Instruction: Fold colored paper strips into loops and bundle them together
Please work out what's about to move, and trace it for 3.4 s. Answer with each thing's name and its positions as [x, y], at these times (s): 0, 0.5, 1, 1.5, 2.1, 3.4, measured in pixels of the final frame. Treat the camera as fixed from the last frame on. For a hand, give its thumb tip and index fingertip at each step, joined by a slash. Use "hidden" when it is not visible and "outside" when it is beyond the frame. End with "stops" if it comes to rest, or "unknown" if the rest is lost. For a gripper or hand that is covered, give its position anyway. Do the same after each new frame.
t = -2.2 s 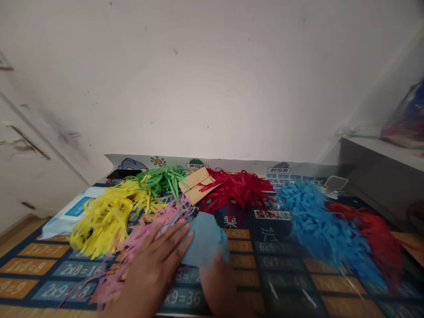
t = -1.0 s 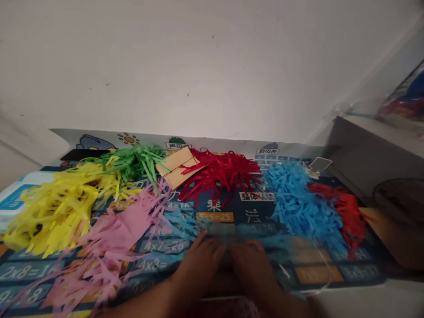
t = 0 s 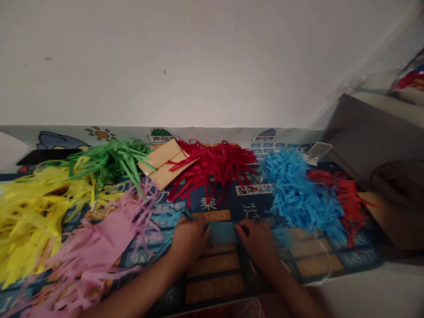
blue fringed paper sheet: [223, 232] [226, 230] [221, 228] [220, 225] stops
left hand: [206, 225]/[205, 224] [217, 246]/[213, 237] [206, 230]/[210, 232] [205, 221]/[202, 230] [214, 233]/[214, 231] [212, 228]/[217, 228]
right hand: [238, 224]/[239, 228] [242, 235]/[234, 231] [236, 231]/[235, 234] [237, 221]/[240, 223] [234, 229]/[232, 230] [234, 225]/[233, 227]

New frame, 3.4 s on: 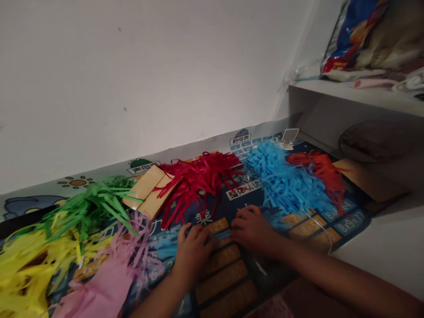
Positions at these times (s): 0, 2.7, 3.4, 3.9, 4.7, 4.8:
blue fringed paper sheet: [223, 235] [205, 270] [223, 312] [215, 301] [202, 283] [203, 281]
left hand: [212, 243]/[217, 240] [205, 261]/[209, 254] [206, 312]/[214, 307] [202, 306]/[212, 300] [198, 283]/[205, 289] [199, 279]/[206, 285]
right hand: [233, 232]/[232, 234] [196, 307]/[183, 285] [218, 300]/outside [220, 308]/[222, 300] [239, 185]/[237, 183] [240, 184]/[239, 183]

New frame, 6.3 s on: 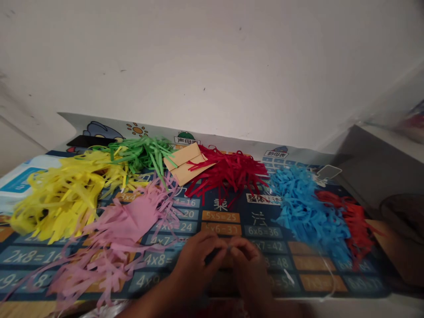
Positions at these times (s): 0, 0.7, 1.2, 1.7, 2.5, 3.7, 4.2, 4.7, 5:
blue fringed paper sheet: [229, 250] [226, 252] [226, 257] [225, 258] [223, 259] [223, 248] [216, 266] [214, 264] [218, 264]
white string: [330, 272] [330, 272] [330, 272] [330, 272] [330, 272] [338, 255] [233, 250] [224, 248] [226, 252]
left hand: [223, 247]/[227, 251] [222, 250]/[224, 254] [222, 255]/[225, 262] [221, 257]/[223, 262] [222, 264]/[225, 267] [223, 256]/[221, 251] [224, 251]/[216, 245] [222, 250]/[216, 247] [221, 255]/[216, 248]
right hand: [230, 248]/[230, 248] [231, 252]/[231, 252] [230, 258]/[228, 260] [230, 261]/[229, 262] [231, 262]/[230, 269] [341, 264]/[335, 266] [236, 254]/[231, 260] [228, 251]/[224, 258] [228, 251]/[223, 255]

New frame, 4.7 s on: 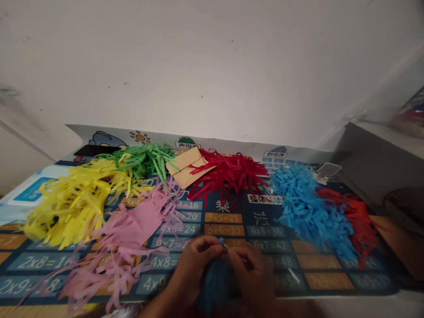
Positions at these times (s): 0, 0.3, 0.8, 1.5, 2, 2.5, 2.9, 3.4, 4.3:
red fringed paper sheet: hidden hidden hidden hidden hidden hidden hidden [231, 168] [221, 174]
white string: [227, 247] [229, 250] [228, 243] hidden hidden hidden hidden hidden [319, 265]
left hand: [224, 249]/[219, 247] [225, 254]/[219, 248] [221, 274]/[224, 272] [223, 204]/[228, 202] [219, 178]/[219, 178] [219, 178]/[219, 173] [221, 171]/[221, 172] [227, 172]/[224, 169] [227, 169]/[222, 168]
right hand: [231, 250]/[227, 257] [230, 250]/[226, 254] [239, 256]/[237, 260] [230, 186]/[224, 182] [245, 169]/[242, 164] [237, 176]/[235, 173] [239, 171]/[236, 172] [247, 170]/[244, 166] [231, 168]/[228, 174]

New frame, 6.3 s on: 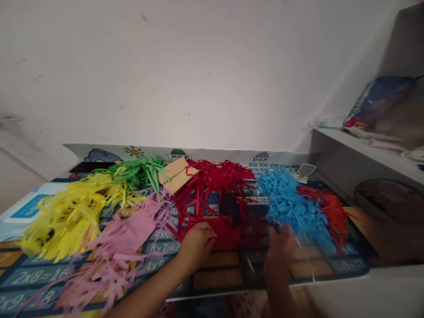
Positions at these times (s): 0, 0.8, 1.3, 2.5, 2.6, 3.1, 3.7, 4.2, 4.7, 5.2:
red fringed paper sheet: [222, 233] [212, 225] [187, 184] [222, 246] [223, 243] [229, 247] [226, 241] [225, 241] [225, 239] [224, 236]
left hand: [212, 237]/[217, 241] [207, 216]/[201, 230] [162, 182]/[160, 197] [232, 275]/[236, 260] [232, 275]/[238, 260] [221, 267]/[225, 263] [214, 233]/[210, 238] [213, 231]/[208, 234] [217, 243]/[216, 242] [212, 239]/[217, 236]

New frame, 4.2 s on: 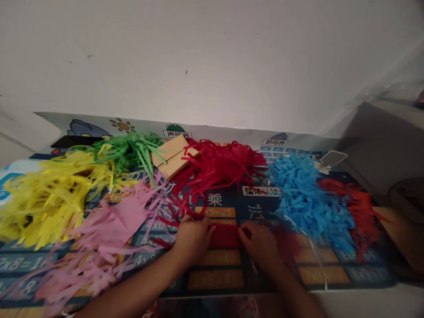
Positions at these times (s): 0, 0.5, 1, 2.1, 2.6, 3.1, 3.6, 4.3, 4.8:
red fringed paper sheet: [225, 236] [226, 235] [225, 233] [225, 228] [223, 226] [224, 227] [226, 226] [219, 221] [221, 227]
left hand: [212, 225]/[207, 227] [217, 239]/[215, 237] [211, 236]/[217, 232] [214, 228]/[218, 229] [212, 226]/[218, 229] [211, 222]/[210, 227] [210, 227]/[220, 229] [215, 225]/[220, 226] [209, 224]/[208, 228]
right hand: [240, 229]/[240, 234] [243, 251]/[230, 243] [237, 251]/[234, 235] [236, 233]/[237, 231] [230, 229]/[231, 229] [240, 226]/[242, 228] [234, 230]/[233, 233] [221, 225]/[222, 224] [235, 225]/[236, 227]

